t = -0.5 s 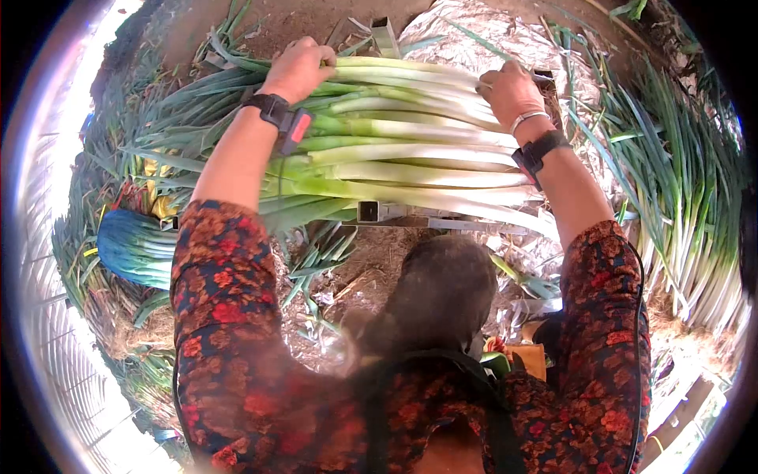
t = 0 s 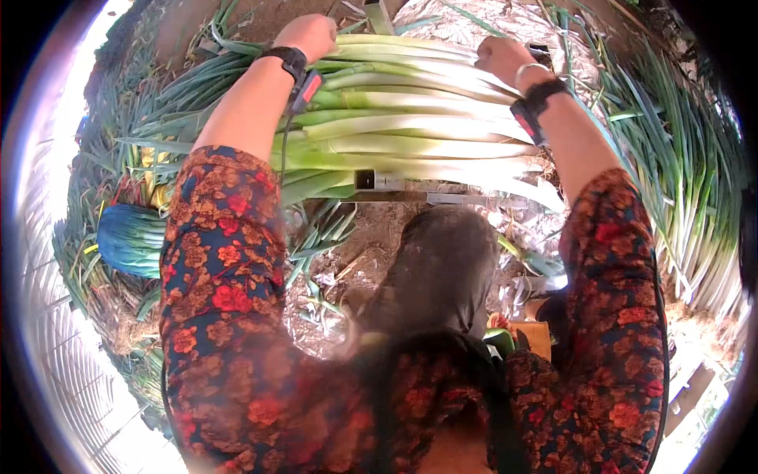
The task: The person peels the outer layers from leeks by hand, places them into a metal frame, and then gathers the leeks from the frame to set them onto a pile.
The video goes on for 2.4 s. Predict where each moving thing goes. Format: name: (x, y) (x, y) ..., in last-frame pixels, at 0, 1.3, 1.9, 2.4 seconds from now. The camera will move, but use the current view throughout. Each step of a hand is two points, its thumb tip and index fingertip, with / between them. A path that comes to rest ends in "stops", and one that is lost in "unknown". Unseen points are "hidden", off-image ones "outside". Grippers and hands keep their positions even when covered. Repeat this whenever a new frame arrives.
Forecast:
peeled leek: (405, 45) (364, 41) stops
left hand: (336, 46)/(327, 38) (331, 96)/(326, 89) (279, 63)/(272, 55) (313, 7)/(312, 8)
right hand: (478, 61)/(483, 55) (482, 103)/(484, 89) unknown

